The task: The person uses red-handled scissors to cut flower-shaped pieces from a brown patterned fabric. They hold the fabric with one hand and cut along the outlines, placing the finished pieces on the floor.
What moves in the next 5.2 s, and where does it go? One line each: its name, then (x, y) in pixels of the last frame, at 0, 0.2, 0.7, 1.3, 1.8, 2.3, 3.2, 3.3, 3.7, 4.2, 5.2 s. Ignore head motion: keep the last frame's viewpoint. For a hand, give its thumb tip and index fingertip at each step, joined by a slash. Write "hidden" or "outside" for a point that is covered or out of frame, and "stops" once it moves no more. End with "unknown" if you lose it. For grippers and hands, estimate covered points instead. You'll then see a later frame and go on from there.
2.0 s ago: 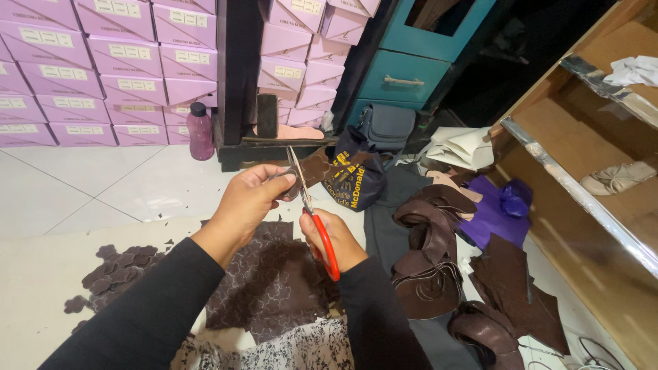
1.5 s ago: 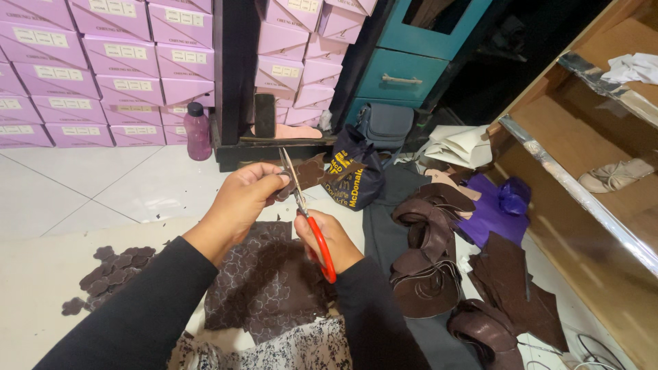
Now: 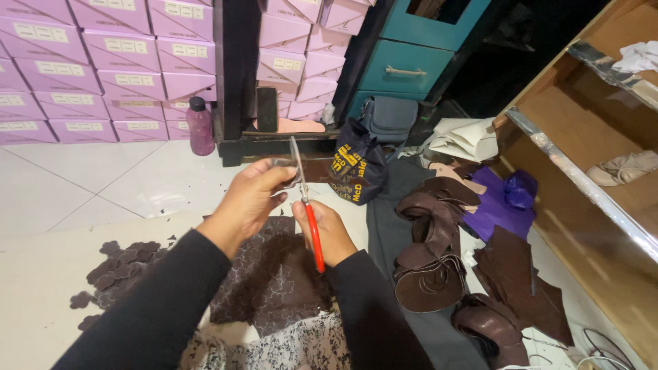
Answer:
red-handled scissors: (307, 206) (304, 202) (294, 213) (278, 217) (280, 217) (286, 219) (290, 222) (289, 220) (303, 213) (300, 212) (291, 216)
brown fabric flower piece: (286, 173) (283, 166) (275, 178) (252, 176) (256, 174) (255, 173) (256, 178) (256, 178) (269, 186) (277, 179) (269, 177)
left hand: (288, 171)/(288, 168) (288, 162)/(291, 163) (279, 174)/(282, 177) (257, 174)/(260, 180) (261, 170)/(264, 179) (262, 172)/(264, 176) (263, 177)/(266, 178) (263, 177)/(267, 177) (275, 185)/(279, 184) (274, 185)/(272, 186) (270, 174)/(269, 180)
right hand: (295, 204)/(301, 226) (294, 199)/(293, 223) (285, 211)/(279, 233) (272, 218)/(266, 240) (274, 217)/(270, 240) (278, 217)/(280, 244) (283, 222)/(284, 248) (285, 218)/(285, 246) (300, 205)/(289, 230) (289, 217)/(286, 222) (287, 217)/(273, 230)

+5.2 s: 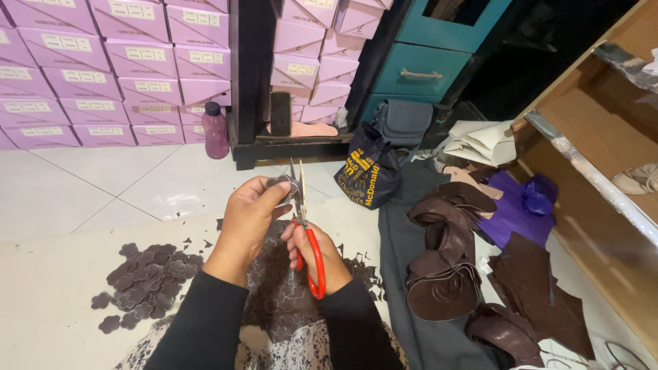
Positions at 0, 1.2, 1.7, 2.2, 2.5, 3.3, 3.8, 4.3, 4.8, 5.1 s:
right hand: (300, 227)/(287, 239) (296, 230)/(290, 247) (298, 228)/(299, 251) (306, 233)/(308, 254) (304, 234)/(308, 257) (297, 228)/(301, 252) stops

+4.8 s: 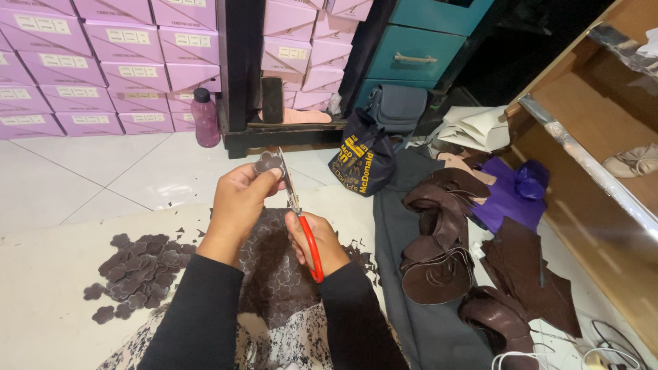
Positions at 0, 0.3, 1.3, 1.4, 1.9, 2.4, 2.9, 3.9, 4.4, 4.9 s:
red-handled scissors: (298, 214) (300, 214) (304, 217) (304, 216) (303, 212) (300, 209) (302, 212) (321, 200) (328, 180) (347, 221)
brown fabric flower piece: (269, 164) (272, 167) (276, 171) (279, 172) (281, 172) (280, 170) (271, 172) (301, 185) (293, 168) (154, 257)
left hand: (276, 172)/(281, 173) (278, 175)/(283, 175) (278, 177)/(279, 173) (279, 176)/(279, 171) (282, 177)/(280, 175) (281, 173)/(278, 173) (273, 176)/(271, 175) (293, 191)/(290, 166) (288, 173)/(284, 168) (159, 244)/(154, 248)
right hand: (291, 214)/(294, 239) (292, 215)/(296, 237) (296, 217)/(297, 237) (298, 215)/(298, 236) (294, 210)/(294, 233) (290, 208)/(294, 233) (294, 211)/(298, 237) (302, 204)/(302, 212) (309, 186)/(314, 193) (330, 233)/(338, 242)

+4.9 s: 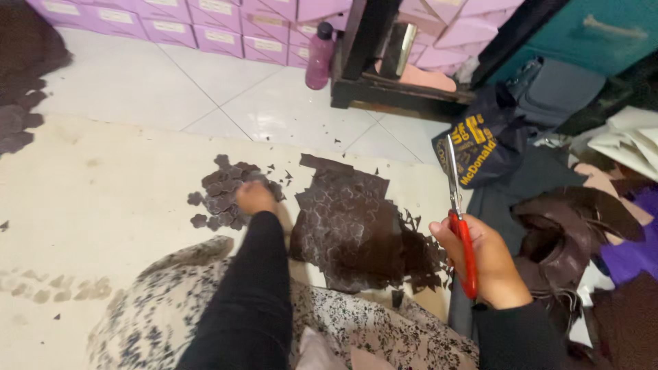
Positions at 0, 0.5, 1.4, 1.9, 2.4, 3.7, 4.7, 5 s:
red-handled scissors: (459, 219) (455, 231) (459, 211) (507, 164) (455, 171) (446, 167) (431, 180) (437, 179)
brown fabric strip with flower outlines: hidden hidden (372, 213) (471, 126) (425, 68) (410, 73) (400, 78) (403, 82)
left hand: (257, 174)/(251, 177) (349, 227)/(342, 215) (373, 188)/(363, 198) (477, 111)/(475, 120) (446, 114)/(442, 98) (445, 105)/(432, 90) (424, 118)/(414, 105) (431, 124)/(422, 115)
right hand: (434, 226)/(438, 237) (434, 236)/(443, 247) (442, 219)/(445, 235) (462, 161)/(480, 166) (435, 170)/(433, 177) (434, 161)/(425, 190) (419, 177)/(414, 198) (426, 174)/(418, 192)

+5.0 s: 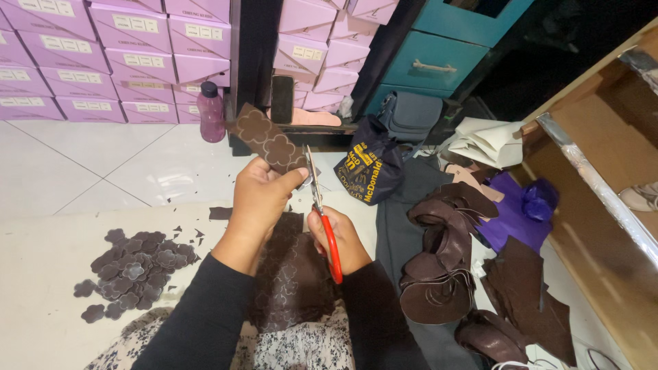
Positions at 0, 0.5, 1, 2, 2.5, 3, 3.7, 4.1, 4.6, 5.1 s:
brown fabric strip with flower outlines: (271, 142) (270, 169) (265, 167) (287, 132) (312, 141) (310, 142) (305, 137) (292, 139) (278, 145) (292, 141)
left hand: (304, 172)/(295, 165) (307, 173)/(302, 177) (303, 172)/(299, 177) (297, 172)/(296, 159) (300, 173)/(296, 151) (301, 173)/(297, 154) (299, 174)/(297, 169) (303, 177)/(305, 176) (307, 176)/(303, 180) (300, 175)/(300, 174)

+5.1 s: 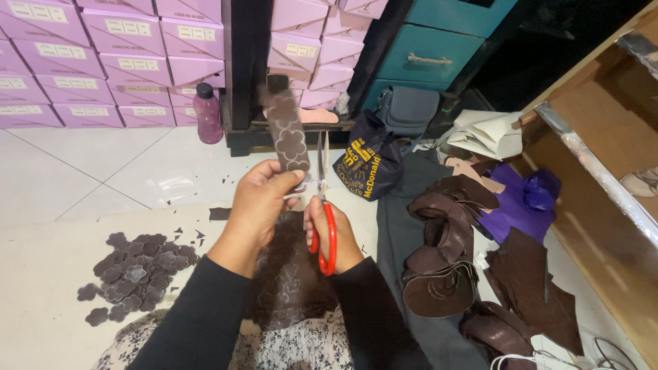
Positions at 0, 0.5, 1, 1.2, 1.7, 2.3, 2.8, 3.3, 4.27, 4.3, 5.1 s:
red-handled scissors: (324, 203) (311, 215) stops
brown fabric strip with flower outlines: (288, 139) (307, 140) (308, 139) (306, 140) (304, 137) (302, 137) (303, 133) (312, 146) (315, 151) stops
left hand: (296, 172)/(296, 171) (287, 164)/(288, 170) (290, 163)/(292, 171) (289, 163)/(292, 171) (287, 163)/(291, 172) (287, 162)/(290, 169) (285, 161)/(289, 169) (297, 169)/(301, 171) (291, 169)/(297, 170) stops
right hand: (315, 199)/(307, 222) (301, 215)/(297, 232) (304, 212)/(300, 231) (302, 213)/(299, 231) (300, 211)/(300, 231) (301, 212)/(299, 230) (300, 211)/(302, 231) (304, 210)/(305, 231) stops

